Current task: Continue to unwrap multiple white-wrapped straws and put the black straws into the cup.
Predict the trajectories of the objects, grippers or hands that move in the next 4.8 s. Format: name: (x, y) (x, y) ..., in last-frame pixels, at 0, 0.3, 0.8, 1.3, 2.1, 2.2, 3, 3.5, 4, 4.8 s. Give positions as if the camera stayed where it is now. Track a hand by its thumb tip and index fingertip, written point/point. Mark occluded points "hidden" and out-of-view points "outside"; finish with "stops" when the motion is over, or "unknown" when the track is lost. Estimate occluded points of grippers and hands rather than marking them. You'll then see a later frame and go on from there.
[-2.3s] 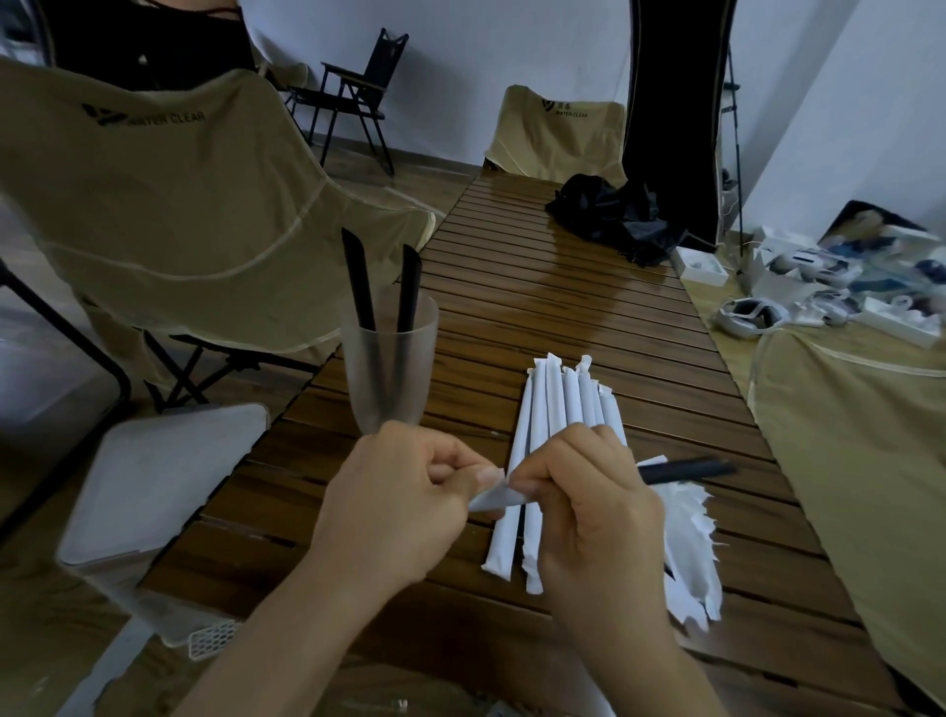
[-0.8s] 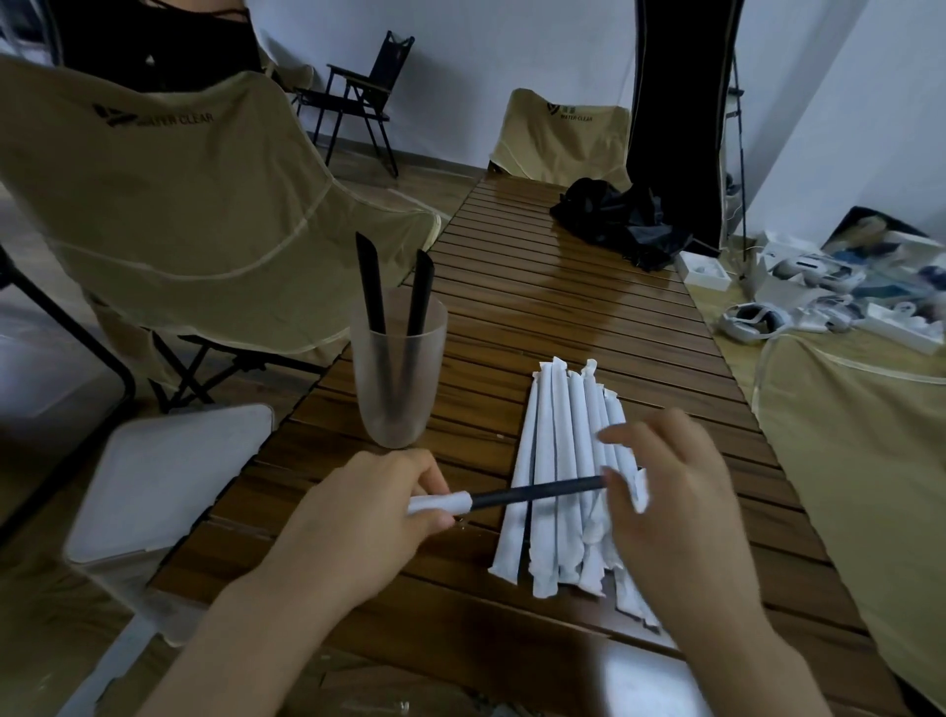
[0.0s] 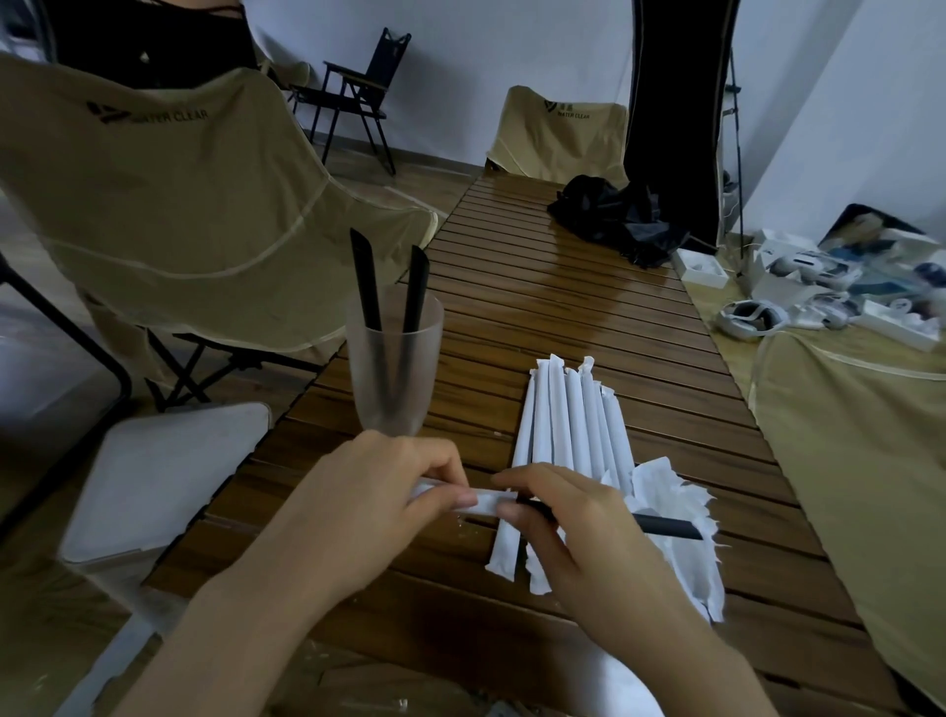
black straw: (540, 507) (542, 501) (556, 519) (567, 506) (583, 501) (583, 505) (583, 520) (589, 528) (564, 509) (577, 510)
white paper straw wrapper: (466, 500) (471, 494) (513, 501) (532, 492) (500, 492) (500, 493) (512, 499) (472, 503) (472, 491) (474, 489)
left hand: (486, 483)/(482, 490) (495, 483)/(497, 480) (523, 492)/(516, 503) (516, 477)/(514, 495) (552, 491)/(552, 470) (549, 493)/(547, 475) (538, 480)/(542, 487) (511, 500)/(510, 489) (499, 483)/(508, 469) (505, 482)/(519, 484)
right hand: (493, 504)/(481, 486) (511, 487)/(501, 496) (542, 484)/(530, 507) (551, 471)/(544, 493) (567, 453)/(562, 463) (567, 453)/(561, 465) (577, 449)/(576, 455) (645, 488)/(642, 463) (521, 502)/(498, 487) (516, 489)/(514, 500)

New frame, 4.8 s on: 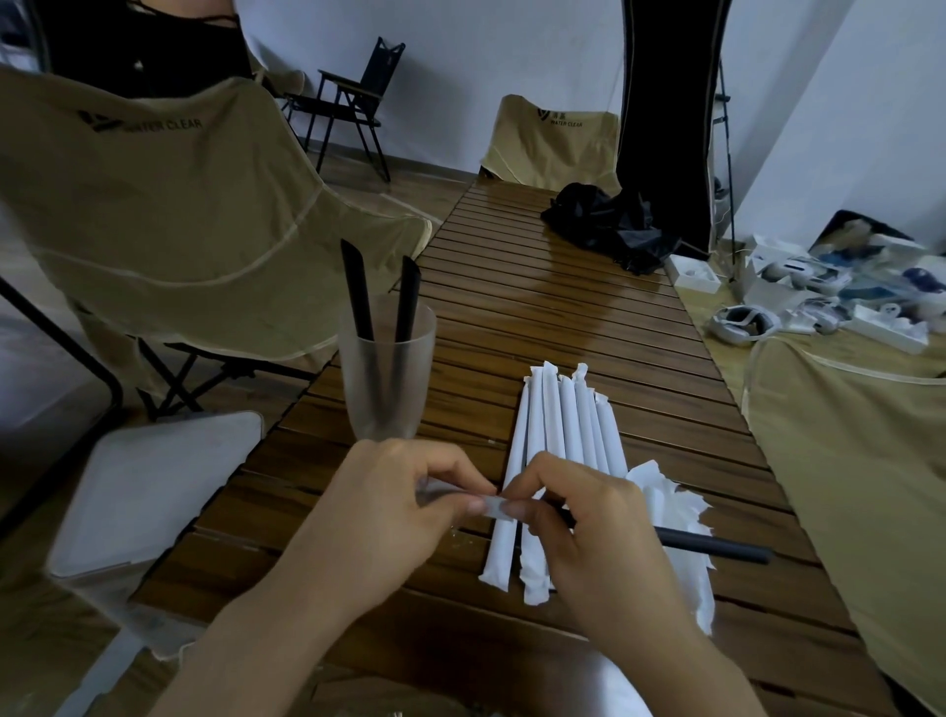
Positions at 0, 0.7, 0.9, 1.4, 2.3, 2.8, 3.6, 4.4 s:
black straw: (569, 520) (642, 480) (647, 467) (520, 443) (542, 427) (515, 450) (565, 518) (587, 540)
white paper straw wrapper: (466, 500) (479, 513) (470, 502) (491, 555) (453, 517) (441, 491) (457, 514) (466, 511)
left hand: (497, 492)/(511, 495) (486, 467)/(500, 484) (472, 456)/(477, 470) (515, 521)/(508, 485) (479, 499)/(489, 470) (449, 492)/(453, 463) (479, 492)/(482, 499) (480, 513)/(473, 501)
right hand: (509, 499)/(506, 510) (535, 491)/(508, 494) (519, 483)/(511, 483) (525, 475)/(514, 482) (530, 468)/(522, 483) (625, 510)/(605, 485) (491, 520)/(479, 510) (536, 480)/(519, 498)

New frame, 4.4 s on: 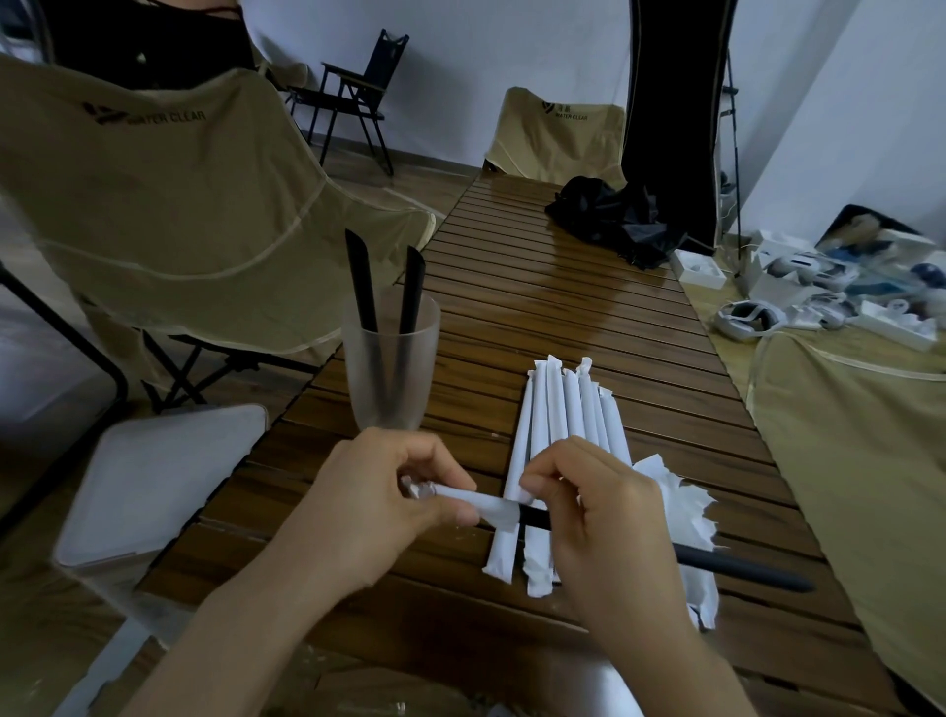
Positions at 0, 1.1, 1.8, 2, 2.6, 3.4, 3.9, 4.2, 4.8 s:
black straw: (591, 532) (599, 557) (576, 544) (601, 526) (572, 522) (564, 537) (553, 536) (547, 527) (619, 538)
white paper straw wrapper: (470, 503) (470, 511) (494, 500) (479, 481) (471, 490) (471, 492) (473, 496) (488, 496) (487, 507)
left hand: (484, 505)/(477, 493) (501, 500)/(505, 498) (527, 507)/(535, 495) (513, 488)/(508, 475) (498, 484)/(495, 477) (502, 495)/(504, 483) (510, 505)/(513, 491) (512, 509)/(519, 491) (504, 489)/(503, 494)
right hand: (540, 472)/(524, 490) (505, 511)/(490, 521) (576, 479)/(551, 495) (609, 468)/(598, 468) (516, 503)/(498, 499) (539, 494)/(516, 506) (531, 492)/(524, 517) (540, 499)/(527, 502) (528, 495)/(510, 502)

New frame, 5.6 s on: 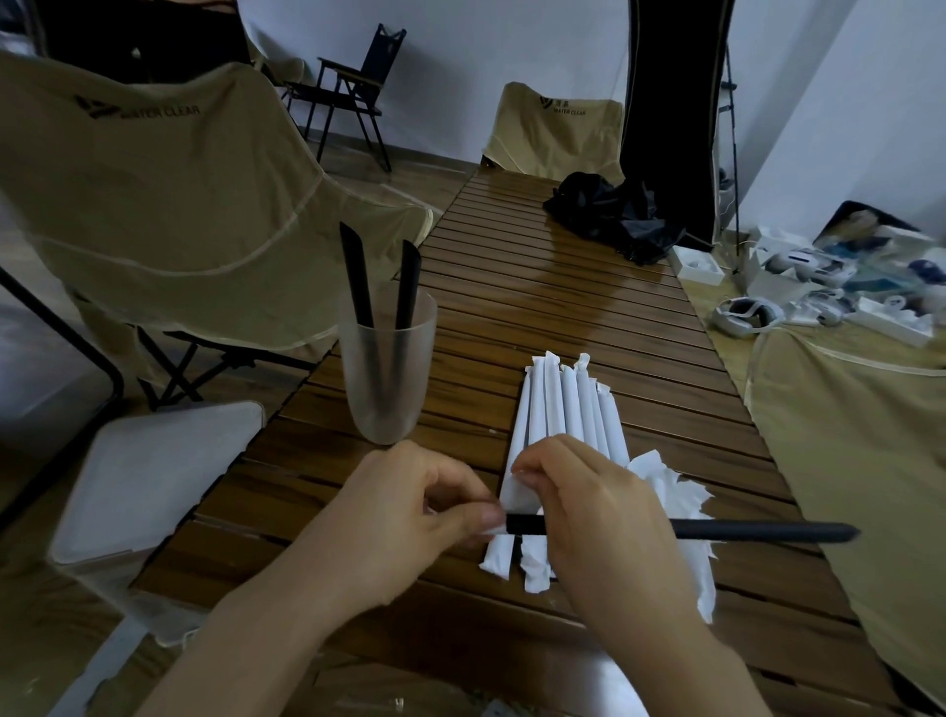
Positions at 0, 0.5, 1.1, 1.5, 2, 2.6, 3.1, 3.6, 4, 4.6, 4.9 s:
black straw: (628, 528) (601, 528) (594, 514) (598, 504) (691, 481) (630, 492) (466, 375) (70, 49) (356, 279) (411, 304) (411, 304)
white paper straw wrapper: (494, 523) (464, 503) (431, 497) (447, 484) (467, 473) (487, 495) stops
white-wrapped straw: hidden hidden hidden hidden hidden hidden hidden hidden (574, 426) (561, 439) (563, 443)
left hand: (512, 506)/(519, 513) (514, 504)/(510, 498) (466, 495)/(474, 487) (449, 470)/(450, 464) (461, 469)/(457, 456) (521, 457)/(536, 449) (451, 352)/(434, 340) (144, 91)/(140, 45) (369, 259)/(278, 104) (424, 308)/(405, 247) (515, 427)/(518, 407)
right hand: (536, 511)/(520, 483) (613, 461)/(606, 459) (520, 496)/(510, 489) (528, 505)/(513, 488) (603, 475)/(577, 454) (548, 505)/(535, 477) (521, 426)/(511, 403) (536, 458)/(536, 416) (534, 497)/(529, 474) (561, 484)/(558, 484) (585, 489)/(572, 491)

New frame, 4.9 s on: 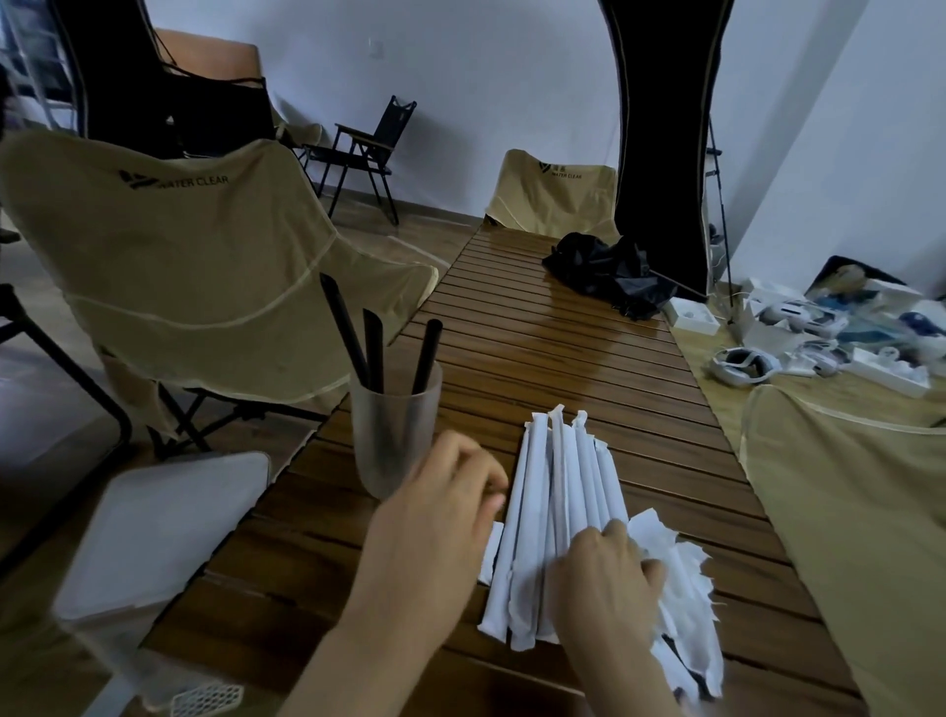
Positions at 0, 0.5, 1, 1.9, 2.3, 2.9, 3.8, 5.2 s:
white-wrapped straw: (560, 503) (567, 428) (489, 461) (455, 515) (399, 536) (366, 527) (362, 538) (380, 515)
left hand: (513, 492)/(516, 472) (537, 507)/(540, 444) (576, 569)/(591, 510) (549, 589)/(547, 561) (528, 524)/(529, 521) (475, 505)/(477, 513) (483, 514)/(485, 517) (515, 523)/(510, 534)
right hand: (581, 550)/(569, 551) (612, 525)/(603, 525) (580, 541)/(593, 558) (615, 551)/(600, 561) (552, 548)/(532, 539) (566, 512)/(551, 521) (668, 547)/(659, 538) (553, 542)/(534, 544)

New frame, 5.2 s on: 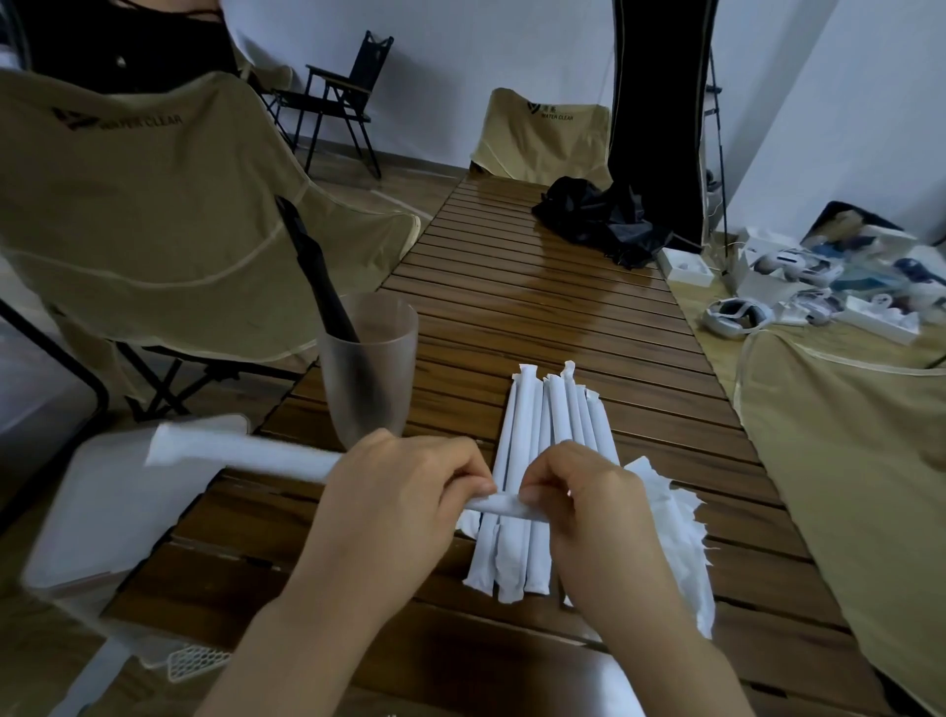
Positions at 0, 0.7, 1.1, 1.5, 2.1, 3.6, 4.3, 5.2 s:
white-wrapped straw: (352, 472) (321, 498) (322, 496) (333, 507) (327, 489) (367, 502) (404, 508) (411, 516)
left hand: (499, 475)/(495, 487) (475, 450)/(474, 452) (477, 463)/(480, 462) (495, 491)/(492, 464) (465, 448)/(466, 456) (480, 494)/(490, 476) (478, 500)/(479, 507) (443, 500)/(437, 531)
right hand: (541, 494)/(520, 497) (518, 486)/(525, 456) (523, 495)/(530, 484) (542, 491)/(540, 473) (519, 484)/(502, 471) (499, 499)/(493, 482) (526, 526)/(508, 538) (498, 525)/(478, 545)

